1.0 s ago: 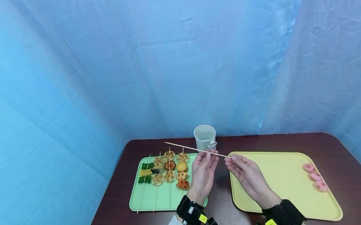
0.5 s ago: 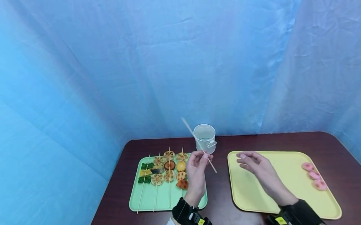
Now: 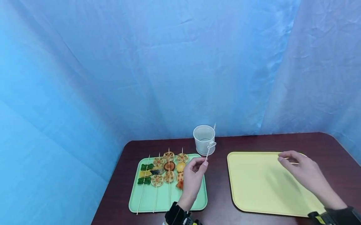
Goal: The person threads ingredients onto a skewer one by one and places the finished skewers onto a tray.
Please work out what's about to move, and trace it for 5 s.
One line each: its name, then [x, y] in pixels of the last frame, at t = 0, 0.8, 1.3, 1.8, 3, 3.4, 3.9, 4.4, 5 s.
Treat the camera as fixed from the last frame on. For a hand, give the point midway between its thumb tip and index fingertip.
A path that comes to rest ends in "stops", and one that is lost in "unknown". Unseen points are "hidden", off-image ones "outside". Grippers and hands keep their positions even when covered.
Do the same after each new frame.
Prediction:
wooden skewer: [209, 149] [211, 160] [210, 162] [210, 162] [217, 169] [223, 174] [224, 175] [224, 175] [227, 173]
pink round food piece: [319, 185] [319, 185] [321, 184] hidden [259, 158] [253, 153] [251, 152] [250, 153] [241, 159]
left hand: [208, 161] [205, 168] [205, 170] [205, 171] [212, 175] [216, 180] [216, 182] [217, 182] [221, 182]
right hand: [278, 157] [316, 177] [317, 181] unknown

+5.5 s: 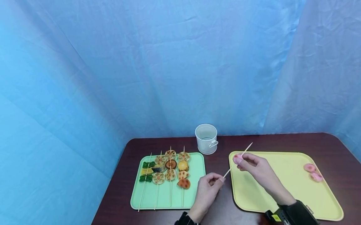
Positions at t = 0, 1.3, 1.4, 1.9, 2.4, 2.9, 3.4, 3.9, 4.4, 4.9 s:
wooden skewer: [230, 169] [229, 168] [228, 167] [223, 164] [218, 164] stops
pink round food piece: [237, 159] [226, 171] [225, 171] [219, 169] [216, 168] stops
pink round food piece: [316, 177] [316, 177] [316, 177] [316, 177] [316, 177] [316, 177] [318, 176] [315, 176] [315, 174] [300, 168]
left hand: [225, 179] [225, 177] [224, 177] [219, 175] [216, 174] stops
right hand: [236, 159] [228, 169] [233, 166] [273, 157] [310, 165] [317, 172] [315, 173] [314, 173] [313, 171] [295, 165]

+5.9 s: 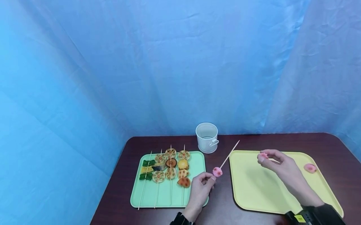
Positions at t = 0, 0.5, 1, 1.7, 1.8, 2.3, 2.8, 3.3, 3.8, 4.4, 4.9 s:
wooden skewer: [221, 167] [225, 170] [227, 171] [228, 171] [228, 171] [229, 171] [230, 170] stops
pink round food piece: [217, 172] [221, 175] [222, 177] [223, 177] [223, 177] [224, 176] [226, 175] stops
pink round food piece: [263, 156] [254, 148] [251, 145] [252, 145] [252, 145] [250, 147] [248, 149] [245, 154] [238, 160] [240, 162] [234, 166]
left hand: [217, 177] [220, 181] [220, 182] [222, 182] [222, 182] [223, 182] [224, 181] [226, 180] stops
right hand: [261, 155] [253, 146] [250, 143] [250, 143] [250, 143] [248, 145] [246, 148] [243, 153] [236, 158] [236, 161] [233, 163]

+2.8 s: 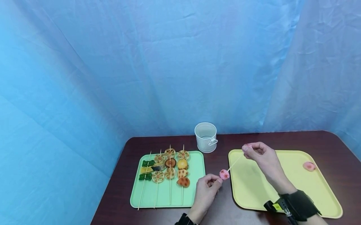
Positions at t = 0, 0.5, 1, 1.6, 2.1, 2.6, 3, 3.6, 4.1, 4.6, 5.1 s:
wooden skewer: [229, 169] [231, 168] [231, 167] [232, 168] [230, 167] [224, 166] [220, 166] stops
pink round food piece: [225, 174] [226, 174] [227, 172] [228, 173] [227, 173] [221, 172] [217, 171] stops
pink round food piece: [246, 148] [243, 153] [236, 159] [238, 161] [232, 165] [226, 164] [222, 163] stops
pink round food piece: [309, 166] [309, 166] [309, 166] [309, 166] [309, 166] [309, 166] [309, 166] [309, 166] [309, 166] [308, 164] [296, 161]
left hand: [223, 180] [225, 180] [226, 178] [228, 179] [226, 179] [220, 178] [217, 178] stops
right hand: [245, 147] [241, 152] [235, 157] [235, 161] [232, 162] [258, 153] [284, 151] [306, 155] [307, 162] [310, 162] [294, 159]

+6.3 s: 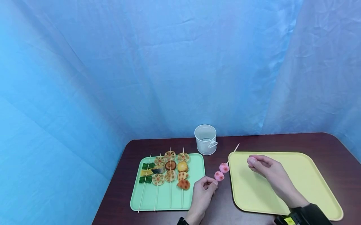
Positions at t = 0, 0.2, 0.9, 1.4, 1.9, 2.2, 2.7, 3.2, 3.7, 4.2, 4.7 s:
wooden skewer: [223, 170] [224, 172] [229, 177] [229, 176] [228, 175] [228, 174] [228, 174] [228, 173] [209, 164] [195, 168] [194, 176]
pink round food piece: [219, 176] [220, 178] [224, 183] [224, 183] [223, 181] [224, 180] [224, 180] [223, 179] [206, 171] [195, 172] [194, 176]
pink round food piece: [224, 167] [226, 169] [230, 176] [230, 175] [229, 174] [229, 173] [230, 172] [229, 172] [210, 162] [195, 163] [194, 168]
pink round food piece: [252, 161] [249, 159] [252, 149] [249, 149] [245, 152] [241, 157] [237, 163] [235, 163] [215, 154] [195, 153] [194, 161]
left hand: [219, 182] [219, 184] [222, 189] [222, 189] [222, 188] [223, 186] [223, 186] [222, 185] [206, 176] [199, 179] [196, 182]
right hand: [251, 157] [249, 155] [251, 146] [249, 147] [246, 150] [243, 155] [238, 160] [238, 160] [243, 159] stops

